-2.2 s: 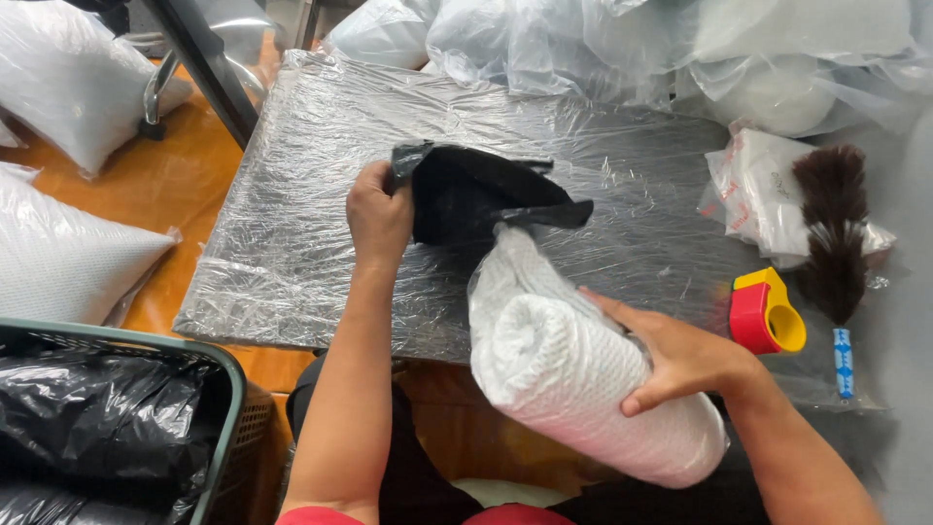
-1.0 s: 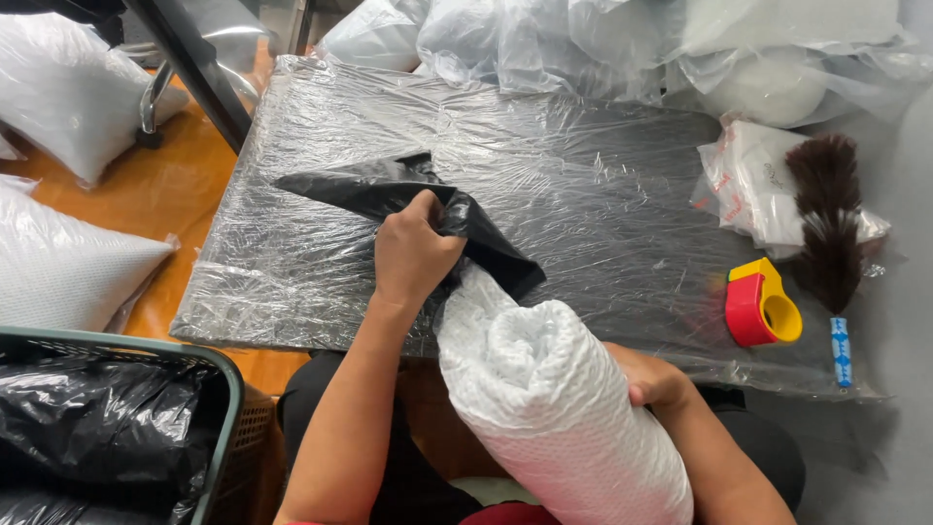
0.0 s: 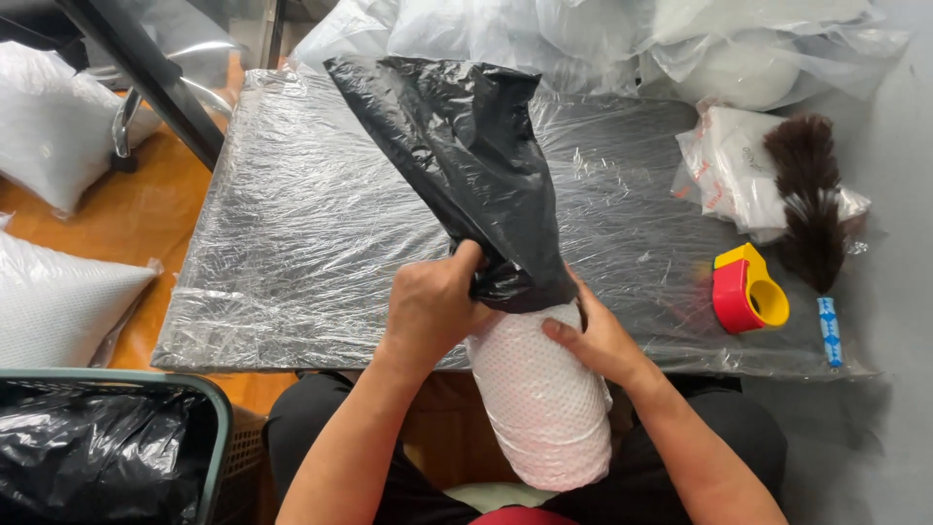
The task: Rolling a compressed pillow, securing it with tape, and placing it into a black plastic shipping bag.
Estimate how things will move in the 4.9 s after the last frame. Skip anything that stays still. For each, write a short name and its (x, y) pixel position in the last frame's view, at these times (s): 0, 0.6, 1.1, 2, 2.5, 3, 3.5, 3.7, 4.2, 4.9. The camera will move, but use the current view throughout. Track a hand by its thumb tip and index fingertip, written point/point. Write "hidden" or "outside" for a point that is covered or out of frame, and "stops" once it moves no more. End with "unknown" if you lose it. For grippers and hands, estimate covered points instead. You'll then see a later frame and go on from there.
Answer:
rolled white pillow: (536, 382) (531, 323) (533, 345) (531, 312) (530, 297) (542, 301) (575, 301) (583, 304) (563, 300) (563, 300)
black plastic shipping bag: (474, 175) (579, 123) (551, 178) (530, 206) (524, 200) (523, 205) (515, 197) (529, 193) (481, 194) (479, 184)
left hand: (494, 286)/(473, 270) (538, 286)/(475, 193) (530, 328)/(466, 224) (532, 307)/(480, 245) (509, 231)/(466, 238) (519, 275)/(460, 250) (531, 300)/(480, 243) (523, 294)/(471, 244) (379, 226)/(379, 229) (388, 243)/(386, 243)
right hand: (533, 323)/(554, 262) (533, 298)/(625, 228) (612, 289)/(592, 281) (565, 270)/(571, 256) (566, 266)/(572, 262) (574, 336)/(596, 280) (598, 349)/(613, 316) (805, 415)/(809, 408) outside (680, 435)/(668, 433)

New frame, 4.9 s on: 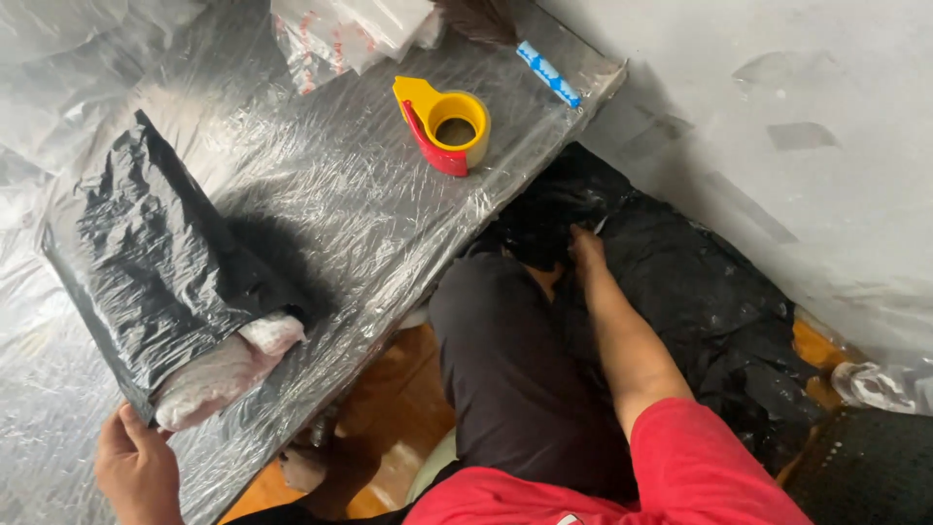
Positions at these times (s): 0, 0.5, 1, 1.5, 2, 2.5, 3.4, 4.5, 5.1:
black plastic shipping bag: (157, 262) (153, 260) outside stops
black plastic shipping bag: (547, 219) (608, 216) (407, 169) (147, 362) (213, 370) (292, 455) (209, 501) (232, 522) (382, 401)
left hand: (128, 413)/(138, 405) (112, 404)/(115, 402) (180, 448)/(128, 334) (50, 446)/(70, 419) outside (194, 405)/(202, 385) outside/(148, 464) (109, 478)/(135, 480) (241, 396)/(249, 385)
right hand: (576, 225)/(570, 230) (695, 188)/(714, 165) (323, 372)/(266, 367) (242, 192)/(229, 135) (296, 202)/(291, 186) (274, 320)/(254, 300) (315, 437)/(293, 442) (345, 395)/(350, 383) (321, 261)/(331, 271)

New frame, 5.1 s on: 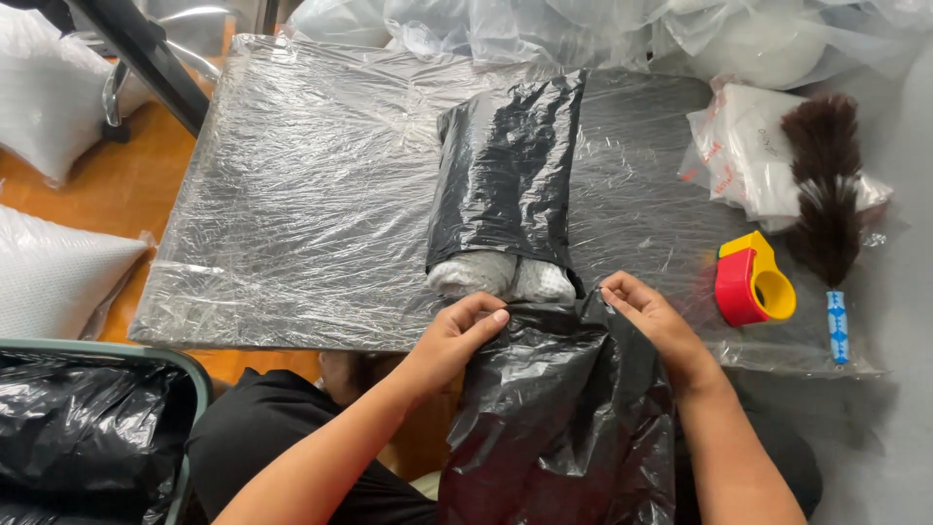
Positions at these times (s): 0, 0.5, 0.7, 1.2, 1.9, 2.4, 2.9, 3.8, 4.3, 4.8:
rolled white pillow: (496, 277) hidden hidden hidden hidden (493, 240) hidden hidden hidden hidden
black plastic shipping bag: (507, 175) (507, 175) (507, 175) (507, 157) (504, 147) (473, 280) (448, 276) (429, 255) (437, 246) (427, 254)
black plastic shipping bag: (561, 416) (487, 346) (488, 345) (490, 357) (547, 332) (621, 137) (635, 150) (630, 138) (617, 145) (620, 169)
left hand: (500, 315)/(505, 313) (413, 225)/(416, 225) (430, 227)/(428, 227) (431, 232)/(436, 261) (427, 209)/(444, 236) (421, 182)/(429, 194) (428, 192)/(432, 192) (427, 199)/(427, 199) (422, 198)/(415, 201) (424, 204)/(417, 196)
right hand: (604, 290)/(598, 301) (567, 240)/(562, 247) (570, 230)/(564, 243) (560, 241)/(562, 265) (587, 228)/(560, 229) (627, 199)/(593, 197) (617, 198)/(582, 200) (595, 232)/(571, 222) (587, 236)/(570, 216) (584, 237)/(569, 228)

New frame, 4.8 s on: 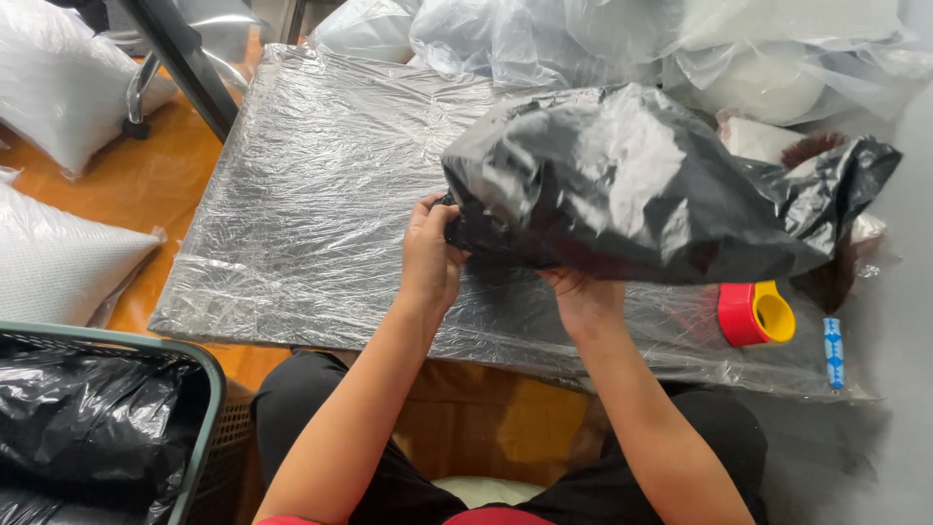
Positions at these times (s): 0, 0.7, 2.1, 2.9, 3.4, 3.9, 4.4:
black plastic shipping bag: (488, 245) (529, 181) (554, 203) (551, 205) (550, 208) (548, 208) (554, 217)
black plastic shipping bag: (641, 187) (575, 364) (531, 394) (515, 397) (526, 390) stops
left hand: (453, 207)/(446, 199) (451, 256)/(463, 254) (474, 252)/(473, 253) (460, 261)/(465, 269) (474, 253)/(476, 267) (491, 258)/(483, 257) (492, 247)/(487, 248)
right hand: (600, 250)/(587, 241) (593, 282)/(583, 280) (590, 264)/(592, 268) (599, 309)/(586, 303) (598, 284)/(593, 285) (590, 282)/(593, 276) (602, 279)/(604, 274)

